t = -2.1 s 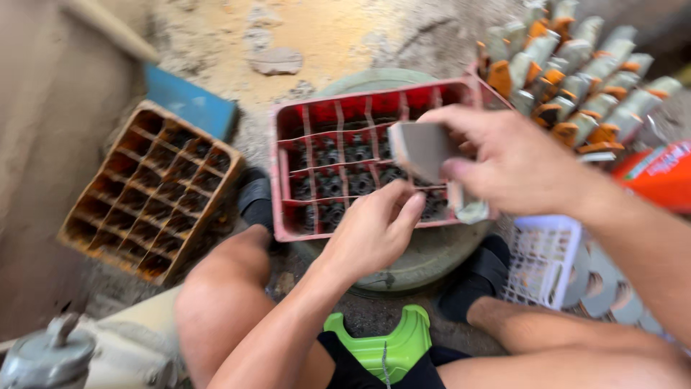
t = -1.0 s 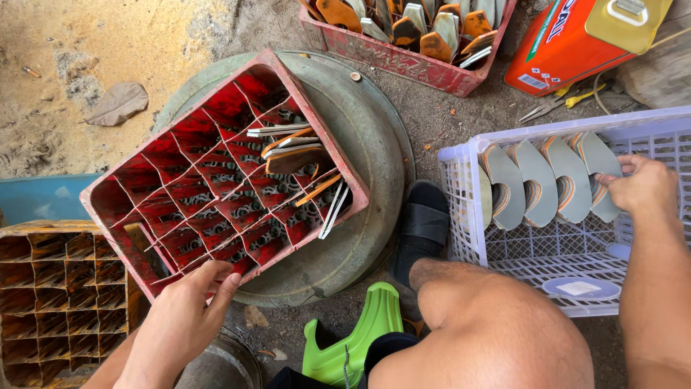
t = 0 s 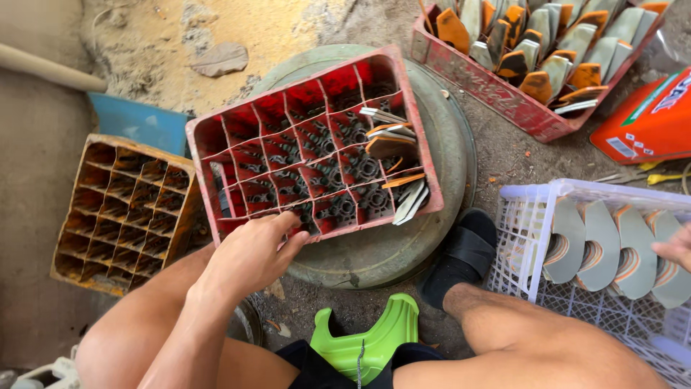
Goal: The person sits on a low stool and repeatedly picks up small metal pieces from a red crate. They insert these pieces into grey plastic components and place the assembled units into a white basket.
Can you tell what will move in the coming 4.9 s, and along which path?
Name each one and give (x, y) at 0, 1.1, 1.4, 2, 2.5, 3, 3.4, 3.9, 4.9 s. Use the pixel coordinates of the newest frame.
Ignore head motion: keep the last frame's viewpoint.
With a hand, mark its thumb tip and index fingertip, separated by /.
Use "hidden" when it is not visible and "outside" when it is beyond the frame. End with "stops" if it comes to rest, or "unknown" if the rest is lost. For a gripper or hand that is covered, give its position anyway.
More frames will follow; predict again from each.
orange curved plate with dark stains: (389, 128) (366, 111) (361, 116) (425, 80) (417, 67) (315, 120) (253, 195) (272, 146) (292, 174)
grey curved plate: (382, 115) (382, 115) (382, 115) (382, 115) (368, 103) (303, 109) (248, 176) (296, 137) (305, 163)
left hand: (305, 234)/(291, 231) (301, 260)/(285, 243) (305, 259)/(290, 243) (323, 117)/(311, 105) (347, 107)/(337, 102) (232, 79)/(214, 101) (103, 234)/(123, 212) (244, 179)/(243, 149) (270, 205)/(273, 179)
right hand: (626, 194)/(629, 173) (373, 109)/(368, 101) (362, 112)/(358, 102) outside (378, 74)/outside (282, 152)/(251, 76) (195, 224)/(150, 130) (216, 127)/(221, 56) (220, 156)/(234, 97)

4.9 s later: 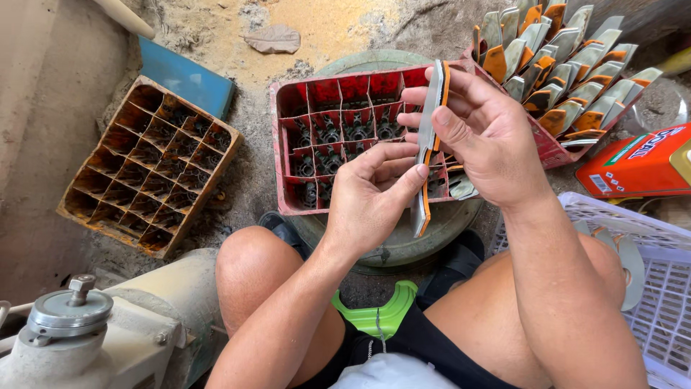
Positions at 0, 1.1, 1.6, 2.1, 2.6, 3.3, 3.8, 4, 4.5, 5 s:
orange curved plate with dark stains: (434, 149) (440, 146) (439, 149) (434, 150) (433, 164) (340, 117) (357, 110) (367, 118) (395, 132) (412, 138)
grey curved plate: (425, 146) (432, 143) (431, 144) (425, 148) (423, 163) (331, 117) (354, 111) (365, 119) (390, 132) (405, 137)
grey curved plate: (466, 108) (466, 108) (466, 108) (466, 108) (466, 108) (466, 108) (476, 44) (468, 61) (434, 131) (420, 137)
left hand: (423, 169)/(422, 150) (423, 167)/(425, 149) (424, 169)/(424, 148) (429, 186)/(430, 167) (416, 156)/(436, 192) (322, 115)/(366, 126) (365, 120)/(368, 99) (378, 130)/(374, 110) (393, 144)/(398, 124) (407, 151)/(412, 136)
right hand: (439, 113)/(429, 73) (433, 159)/(456, 49) (448, 111)/(430, 74) (438, 121)/(423, 82) (483, 93)/(445, 115) (482, 78)/(486, 59) (488, 10)/outside (449, 52)/outside (434, 110)/(435, 54) (420, 117)/(420, 69)

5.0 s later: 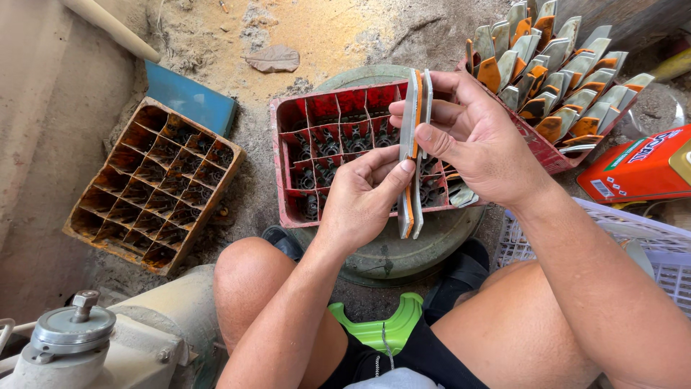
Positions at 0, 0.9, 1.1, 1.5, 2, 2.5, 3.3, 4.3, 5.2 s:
orange curved plate with dark stains: (413, 151) (419, 156) (421, 161) (429, 172) (422, 164) (425, 160) (434, 173) hidden hidden
grey curved plate: (407, 149) (412, 154) (414, 159) (421, 170) (414, 162) (416, 160) (430, 172) (433, 194) (588, 259)
grey curved plate: (422, 151) (424, 156) (426, 161) (434, 172) (428, 164) (430, 160) (440, 173) hidden hidden
left hand: (409, 164)/(413, 149) (416, 168)/(421, 154) (419, 172)/(425, 160) (422, 181)/(430, 171) (420, 177)/(423, 163) (420, 173)/(423, 157) (417, 172)/(431, 215) (448, 219)/(452, 224) (387, 231)/(373, 228)
right hand: (421, 131)/(419, 84) (420, 132)/(421, 80) (422, 129)/(425, 73) (426, 182)/(424, 77) (418, 128)/(396, 112) (421, 125)/(401, 112) (448, 61)/(435, 135) (489, 222)/(492, 186) (592, 271)/(610, 264)

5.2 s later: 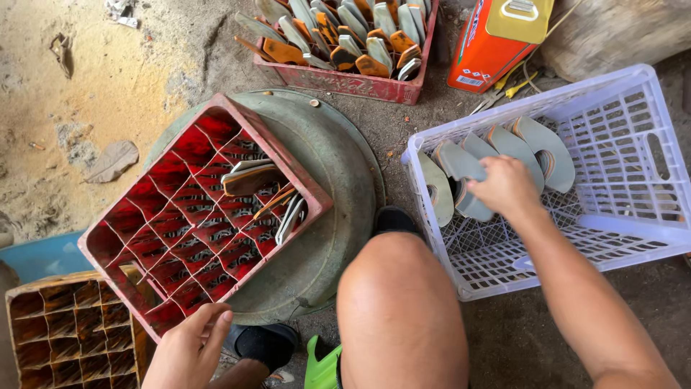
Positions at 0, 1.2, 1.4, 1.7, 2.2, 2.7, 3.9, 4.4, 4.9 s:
grey curved plate: (464, 173) (449, 156) (444, 151) (435, 150) hidden hidden hidden hidden hidden
orange curved plate with dark stains: (250, 182) (250, 182) (250, 182) (250, 182) (250, 182) (255, 186) (178, 284) (169, 242) (153, 255)
grey curved plate: (248, 168) (248, 168) (248, 168) (248, 168) (248, 168) (248, 168) (245, 198) (211, 188) (210, 202)
left hand: (231, 312)/(226, 311) (226, 321)/(221, 315) (228, 339)/(218, 318) (205, 338)/(199, 330) (192, 348)/(184, 328) (185, 347)/(178, 321) (114, 344)/(113, 332) (79, 342)/(72, 330) (80, 336)/(84, 324)
right hand: (471, 184)/(486, 163) (428, 183)/(441, 155) (434, 179)/(439, 156) (429, 179)/(431, 159) (239, 199)/(226, 187) (214, 217)/(206, 213) (13, 380)/(0, 323) (36, 334)/(12, 270) outside

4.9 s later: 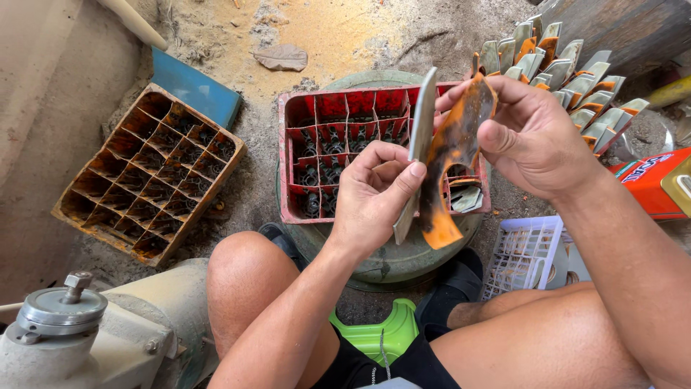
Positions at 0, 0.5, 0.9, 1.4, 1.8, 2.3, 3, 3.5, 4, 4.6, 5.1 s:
orange curved plate with dark stains: (453, 151) (446, 145) (440, 153) (439, 153) (435, 159) (447, 153) (446, 149) (443, 152) (460, 178) (379, 143) (391, 142)
grey curved plate: (418, 146) (433, 135) (431, 142) (430, 143) (429, 150) (439, 150) (438, 149) (435, 149) (447, 178) (371, 142) (385, 142)
grey curved plate: hidden hidden hidden hidden hidden (469, 145) (469, 145) (469, 145) (469, 145) (469, 145) (518, 96)
left hand: (415, 163)/(410, 157) (425, 159)/(423, 143) (424, 163)/(423, 151) (426, 167)/(424, 158) (429, 169)/(426, 161) (431, 173)/(441, 167) (439, 178)/(445, 172) (437, 184)/(439, 173) (420, 170)/(450, 206) (368, 145)/(400, 155) (399, 157)/(400, 131)
right hand: (488, 126)/(460, 92) (466, 116)/(453, 86) (450, 123)/(441, 89) (441, 124)/(438, 89) (435, 130)/(432, 100) (437, 155)/(450, 60) (441, 161)/(453, 64) (437, 165)/(452, 63) (504, 60)/(474, 142) (484, 136)/(480, 114) (505, 84)/(521, 48)

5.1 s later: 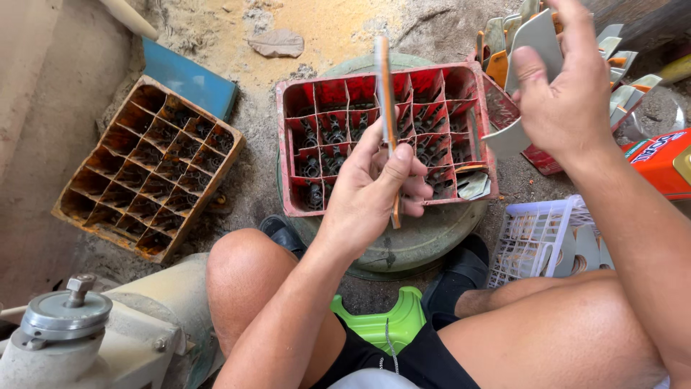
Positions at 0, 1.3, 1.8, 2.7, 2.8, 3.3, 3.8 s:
orange curved plate with dark stains: (391, 130) (436, 151) (437, 153) (444, 148) (446, 148) (434, 152) (440, 154)
grey curved plate: (384, 130) (427, 147) (428, 149) (435, 146) (437, 147) (426, 150) (434, 153)
grey curved plate: (529, 76) (446, 150) (445, 152) (453, 149) (456, 149) (444, 153) (450, 156)
left hand: (401, 146)/(401, 118) (429, 159)/(433, 150) (428, 161)/(432, 154) (438, 166)/(438, 147) (436, 165)/(437, 146) (430, 160)/(434, 148) (442, 180)/(448, 152)
right hand: (511, 64)/(528, 24) (443, 129)/(444, 94) (441, 127)/(443, 94) (445, 117)/(447, 88) (447, 117)/(446, 88) (432, 129)/(436, 89) (440, 158)/(442, 64)

